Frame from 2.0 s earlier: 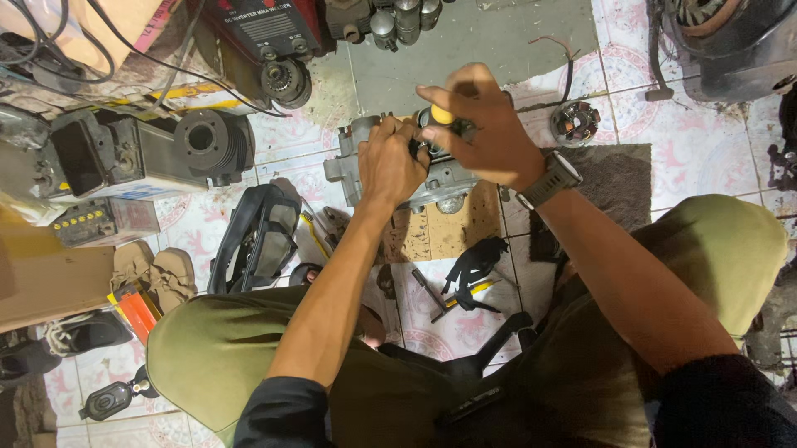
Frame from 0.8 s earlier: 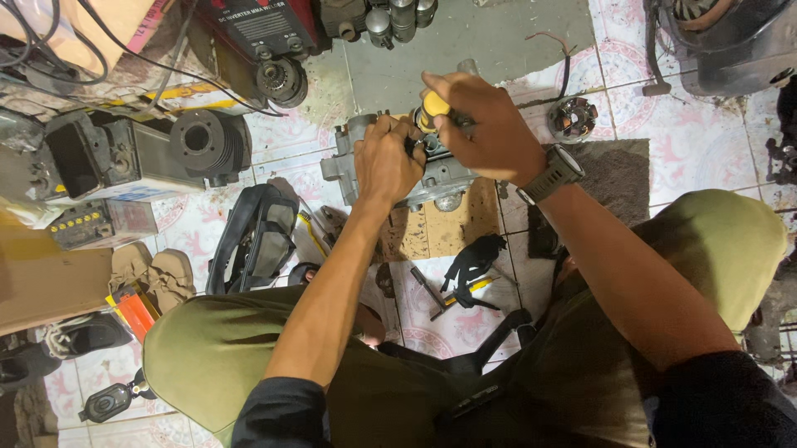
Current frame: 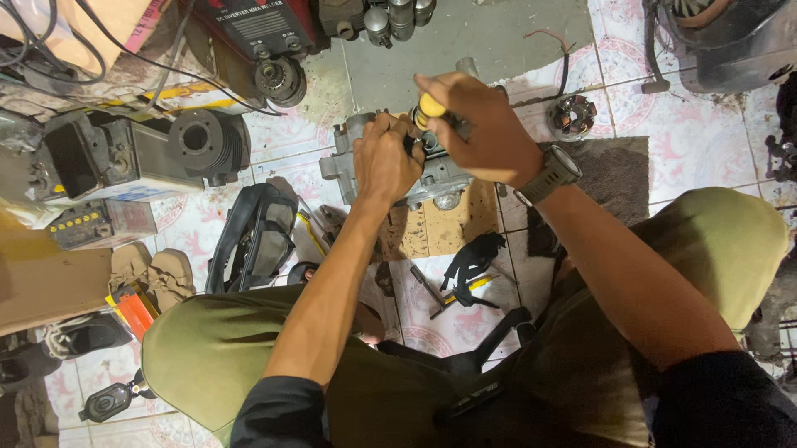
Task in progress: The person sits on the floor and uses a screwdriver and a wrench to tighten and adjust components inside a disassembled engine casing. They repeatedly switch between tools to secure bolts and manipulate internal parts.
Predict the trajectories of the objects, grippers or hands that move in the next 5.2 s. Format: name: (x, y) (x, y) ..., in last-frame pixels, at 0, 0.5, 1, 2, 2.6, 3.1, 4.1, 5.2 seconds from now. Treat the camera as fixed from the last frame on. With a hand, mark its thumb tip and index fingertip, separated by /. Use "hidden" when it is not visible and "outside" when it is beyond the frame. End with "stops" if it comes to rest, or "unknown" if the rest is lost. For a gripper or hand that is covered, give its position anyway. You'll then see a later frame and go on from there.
yellow and black screwdriver: (430, 109) (429, 113) (427, 119) (431, 119) (432, 114) (432, 108) (686, 146) (746, 105)
left hand: (414, 148)/(411, 129) (415, 146)/(409, 129) (413, 148)/(409, 127) (416, 143)/(407, 126) (413, 146)/(410, 132) (416, 146)/(408, 131) (573, 203)/(565, 205) (525, 205)/(530, 218)
right hand: (438, 118)/(417, 80) (436, 130)/(421, 83) (417, 132)/(411, 90) (421, 135)/(416, 91) (416, 132)/(416, 80) (428, 122)/(424, 73) (669, 144)/(683, 131) (734, 101)/(750, 81)

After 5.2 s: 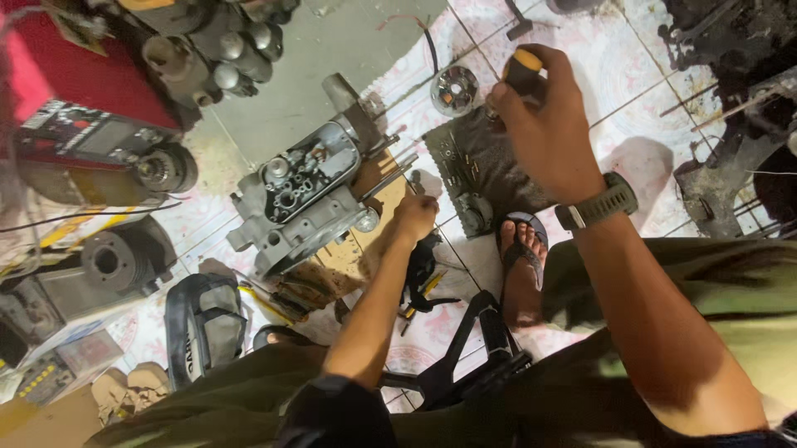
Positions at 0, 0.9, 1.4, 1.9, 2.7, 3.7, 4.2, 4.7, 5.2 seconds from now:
yellow and black screwdriver: (518, 81) (343, 293) (334, 285) (345, 277) (339, 280) (347, 280) (332, 291) (338, 284) (348, 283)
small metal bolt: (415, 184) (299, 291) (287, 286) (292, 279) (296, 278) (289, 279) (282, 288) stops
left hand: (430, 204)/(441, 214) (301, 296)/(312, 283) (290, 293)/(298, 277) (296, 287)/(303, 274) (301, 284)/(306, 273) (296, 286)/(300, 274) (291, 295)/(295, 280) stops
right hand: (501, 85)/(515, 53) (320, 307)/(315, 289) (316, 300)/(321, 285) (330, 292)/(333, 267) (327, 281)/(330, 275) (332, 286)/(328, 272) (321, 286)/(320, 298) (327, 285)/(325, 282) (328, 295)/(329, 273)

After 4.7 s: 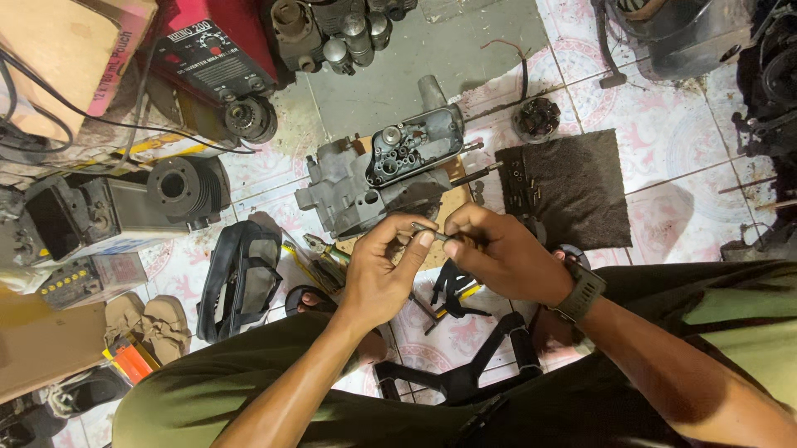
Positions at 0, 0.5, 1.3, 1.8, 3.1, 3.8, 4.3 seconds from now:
yellow and black screwdriver: (461, 240) (469, 243) (472, 239) (467, 242) (472, 204) (445, 180) (437, 183)
small metal bolt: (420, 228) (420, 230) (412, 237) (407, 242) (411, 207) (387, 187) (387, 190)
left hand: (429, 236)/(433, 226) (429, 236)/(433, 226) (396, 227)/(416, 213) (431, 246)/(431, 214) (409, 217)/(417, 202) (397, 187)/(408, 174) (393, 191)/(404, 180)
right hand: (451, 239)/(447, 237) (447, 249)/(451, 230) (450, 247)/(462, 224) (450, 249)/(454, 230) (469, 218)/(466, 183) (420, 189)/(425, 173) (422, 190)/(412, 174)

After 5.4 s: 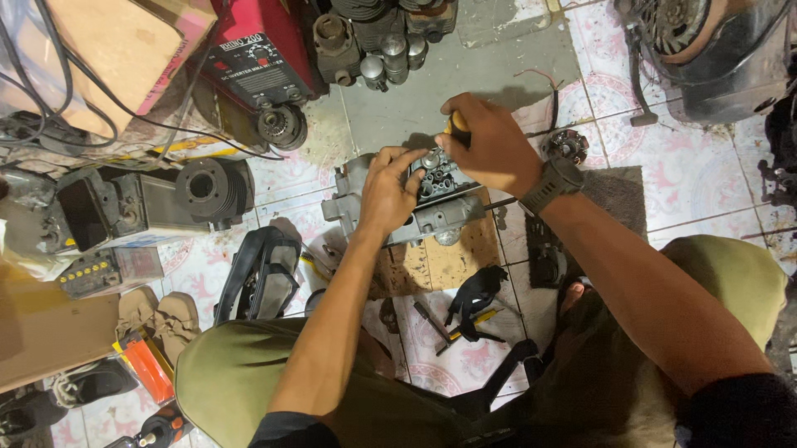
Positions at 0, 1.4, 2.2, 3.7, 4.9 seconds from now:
yellow and black screwdriver: (455, 127) (433, 137) stops
right hand: (446, 140)/(446, 113) (424, 131)/(442, 135) (421, 136)/(442, 134) (433, 152)/(426, 119) (439, 144)/(423, 115)

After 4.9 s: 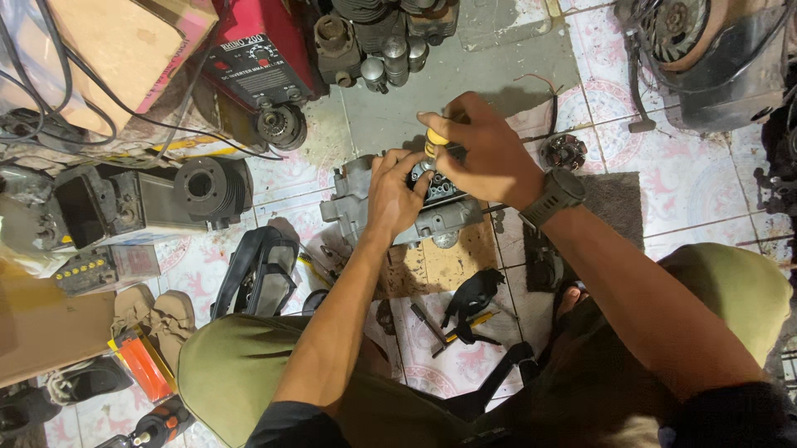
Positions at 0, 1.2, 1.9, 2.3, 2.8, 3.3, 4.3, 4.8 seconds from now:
right hand: (439, 148)/(424, 119) (437, 147)/(422, 124) (437, 144)/(424, 114) (436, 147)/(420, 117) (437, 149)/(429, 118) (436, 147)/(424, 115) (431, 148)/(422, 119) (444, 144)/(430, 103)

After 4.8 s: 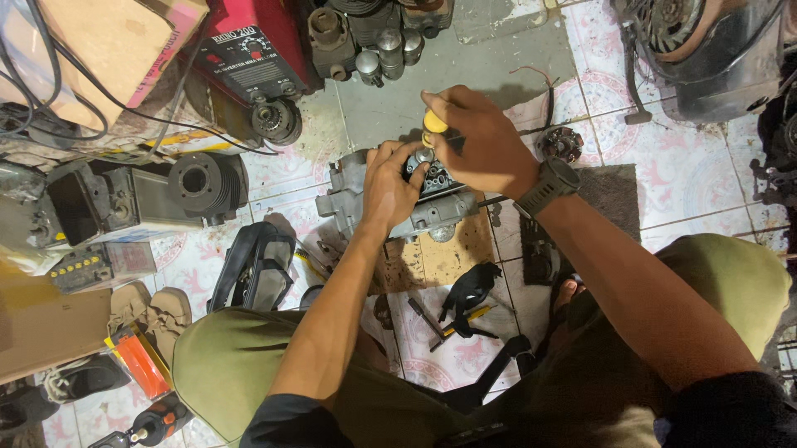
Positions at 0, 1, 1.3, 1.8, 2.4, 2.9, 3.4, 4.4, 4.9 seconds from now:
right hand: (439, 134)/(423, 92) (424, 138)/(418, 105) (437, 132)/(421, 102) (430, 142)/(433, 93) (429, 142)/(416, 108) stops

